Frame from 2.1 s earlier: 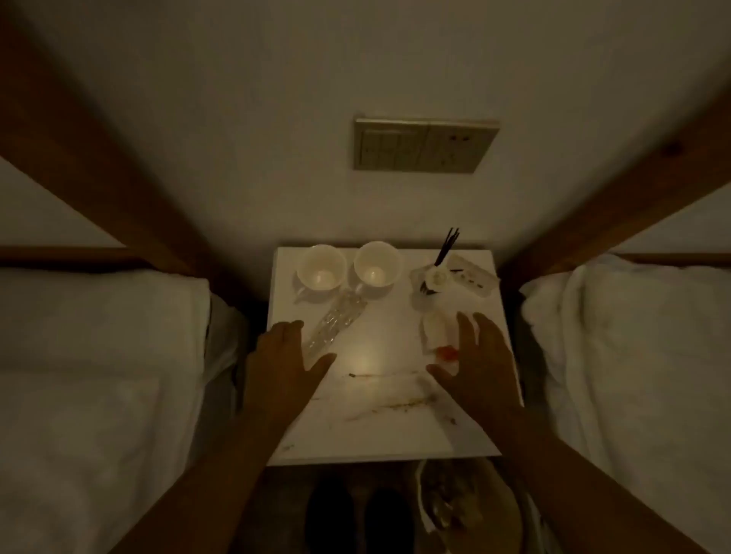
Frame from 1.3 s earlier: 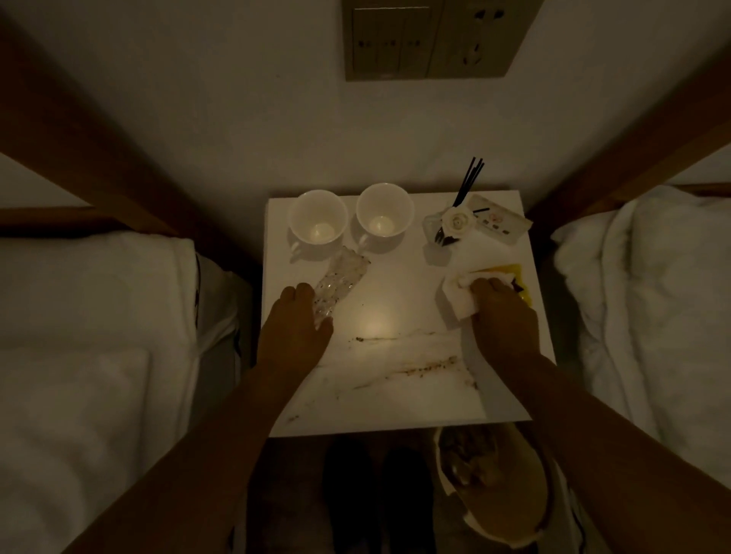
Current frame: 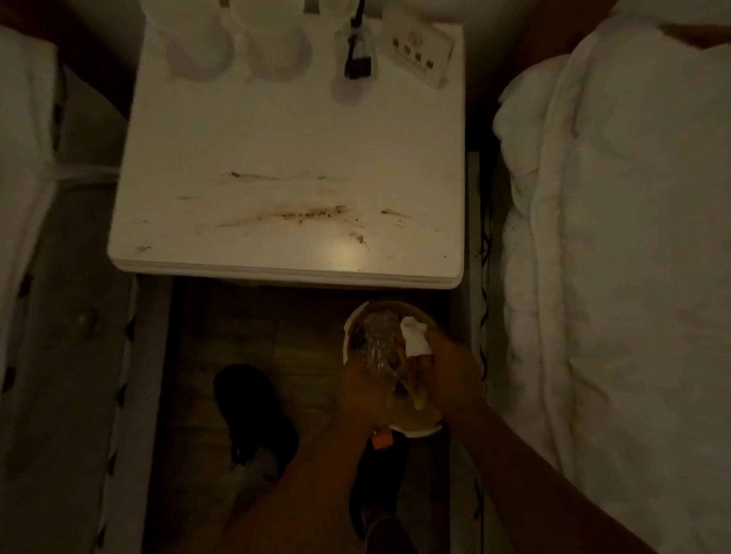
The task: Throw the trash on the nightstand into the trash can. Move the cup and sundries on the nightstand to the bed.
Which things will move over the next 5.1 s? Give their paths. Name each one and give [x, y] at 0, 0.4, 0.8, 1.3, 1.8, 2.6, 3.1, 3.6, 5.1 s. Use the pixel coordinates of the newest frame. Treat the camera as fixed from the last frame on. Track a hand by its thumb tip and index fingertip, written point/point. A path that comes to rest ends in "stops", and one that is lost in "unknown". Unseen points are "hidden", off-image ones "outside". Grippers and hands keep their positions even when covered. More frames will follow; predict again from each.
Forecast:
white tissue with yellow and red snack wrapper: [416, 348] [407, 345] [398, 342] hidden hidden hidden hidden hidden hidden
white cup: [183, 23] [183, 23] [183, 23] [183, 23] [183, 23] [140, 47] outside outside hidden
white cup: [268, 21] [268, 21] [268, 21] [268, 21] [268, 21] [209, 33] outside outside hidden

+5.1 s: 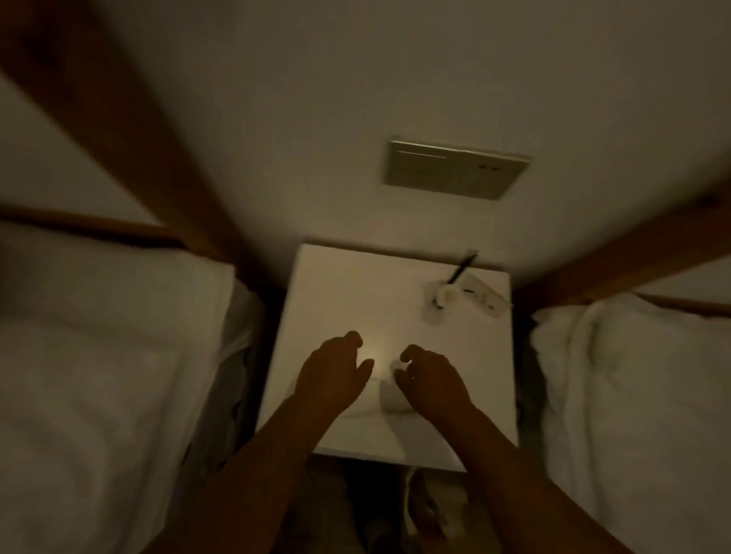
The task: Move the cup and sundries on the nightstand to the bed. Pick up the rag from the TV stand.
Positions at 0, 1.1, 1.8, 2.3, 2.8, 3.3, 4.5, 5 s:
reed diffuser with white rose: [447, 291] [316, 323] outside outside outside stops
small no-smoking sign: [485, 296] [365, 307] outside outside outside stops
left hand: [371, 357]/[358, 338] [335, 329]/[324, 306] outside outside outside unknown
right hand: [395, 368]/[401, 360] [374, 314]/[372, 300] outside outside outside unknown

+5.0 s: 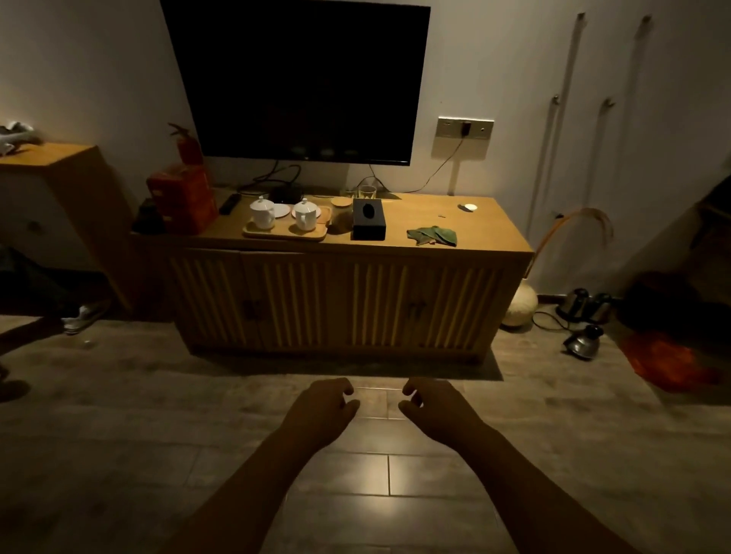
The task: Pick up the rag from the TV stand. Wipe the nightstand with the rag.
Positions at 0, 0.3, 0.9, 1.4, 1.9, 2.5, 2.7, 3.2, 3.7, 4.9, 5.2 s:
green rag: [432, 235] [432, 235] [432, 235] [429, 232] [430, 250] [490, 309] [500, 401] outside hidden hidden hidden
left hand: [360, 399]/[353, 389] [344, 317]/[341, 316] [377, 236]/[378, 233] [409, 217]/[409, 217] [427, 234]/[425, 232] [489, 276]/[490, 275] [511, 358]/[509, 351] outside unknown
right hand: [397, 404]/[403, 393] [374, 318]/[376, 317] [397, 240]/[398, 240] [430, 224]/[436, 223] [435, 236]/[441, 232] [487, 283]/[499, 290] [499, 373]/[524, 397] outside unknown

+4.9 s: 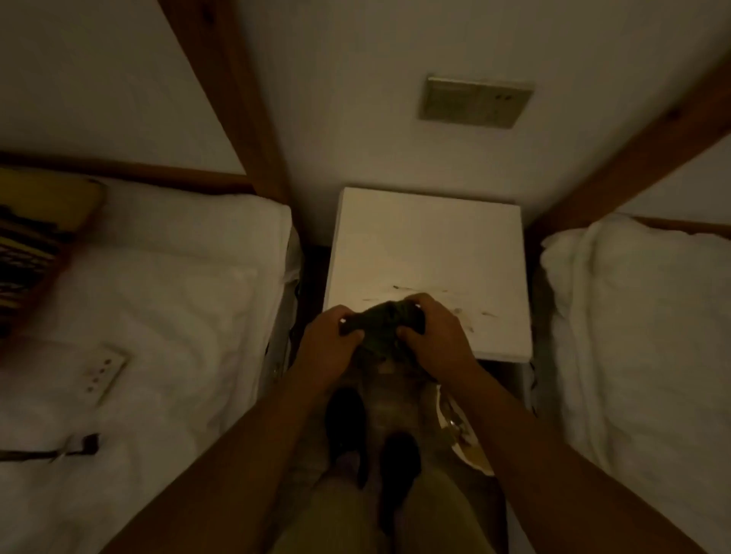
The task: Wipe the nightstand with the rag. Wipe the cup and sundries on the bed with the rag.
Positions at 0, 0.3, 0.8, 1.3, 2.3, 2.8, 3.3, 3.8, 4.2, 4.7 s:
green rag: [383, 327] [361, 275] [358, 286] [433, 289] [509, 288] [477, 321] [442, 357] [376, 367] [296, 439] outside
left hand: [360, 331]/[360, 324] [345, 278]/[342, 275] [314, 329]/[319, 333] [354, 315]/[357, 293] [383, 311]/[372, 286] [383, 313]/[373, 285] [368, 323]/[365, 293] [330, 352]/[328, 339] [220, 452]/[231, 443] outside
right hand: [398, 331]/[404, 308] [377, 264]/[378, 245] [318, 315]/[332, 281] [401, 312]/[411, 283] [501, 267]/[526, 257] unknown

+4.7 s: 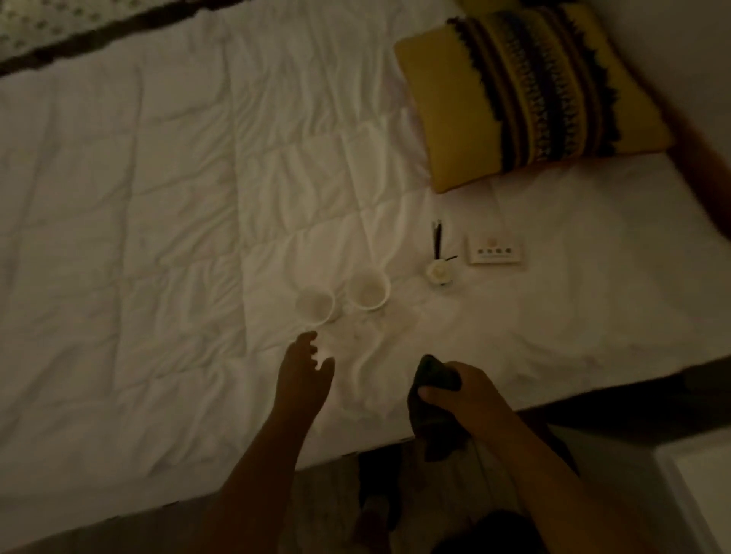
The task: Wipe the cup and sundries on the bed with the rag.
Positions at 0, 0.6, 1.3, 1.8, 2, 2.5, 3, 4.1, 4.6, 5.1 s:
white cup: [315, 306] [314, 297] [352, 335] [353, 330] [337, 326] [312, 310] stops
white cup: [368, 290] [368, 290] [368, 290] [368, 290] [368, 290] [368, 290] [370, 286] [392, 307] [415, 348] [386, 328]
green rag: [435, 404] [363, 342] [388, 351] [378, 328] [357, 336] [350, 369] [390, 348] [417, 328] [415, 330] [413, 332]
left hand: [333, 358]/[314, 335] [332, 304]/[298, 277] [365, 338]/[355, 303] [362, 318]/[350, 310] [344, 306]/[340, 321] [332, 326]/[301, 287] [376, 304]/[357, 265] [404, 305]/[396, 282] [420, 376]/[436, 309] [393, 323]/[394, 296]
right hand: [418, 393]/[430, 379] [361, 332]/[362, 310] [355, 312]/[348, 330] [378, 312]/[373, 295] [356, 330]/[361, 306] [348, 364]/[350, 342] [388, 340]/[393, 318] [416, 281]/[401, 297] unknown

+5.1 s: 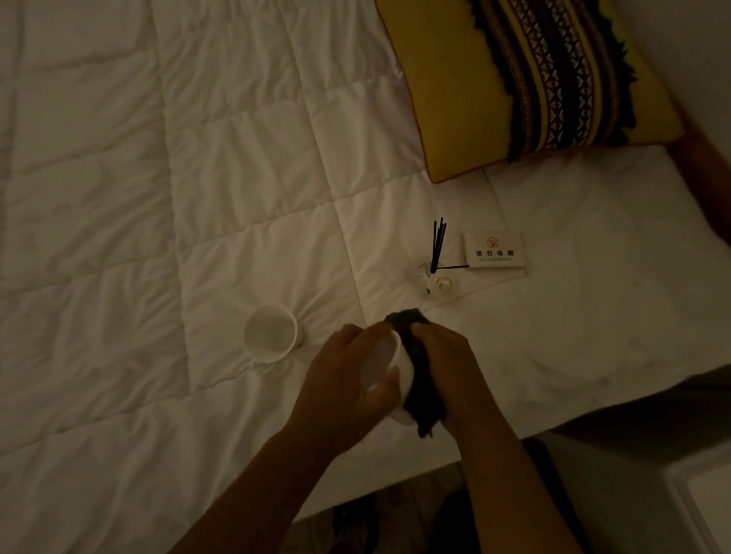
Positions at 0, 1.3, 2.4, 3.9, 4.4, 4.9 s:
white cup: [387, 371] [342, 304] stops
reed diffuser with white rose: [437, 278] [437, 278] [472, 261] [505, 258] [474, 286] [420, 289]
green rag: [417, 368] [467, 382] [509, 279] [527, 315] [506, 314] [501, 367]
left hand: [401, 369]/[395, 324] [427, 286]/[416, 256] [485, 265]/[475, 262] [519, 265]/[517, 270] [495, 293]/[483, 289] [431, 289]/[420, 285]
right hand: [409, 323]/[393, 330] [471, 349]/[472, 339] [504, 254]/[502, 237] [527, 286]/[528, 253] [498, 282]/[489, 286] [503, 335]/[483, 337]

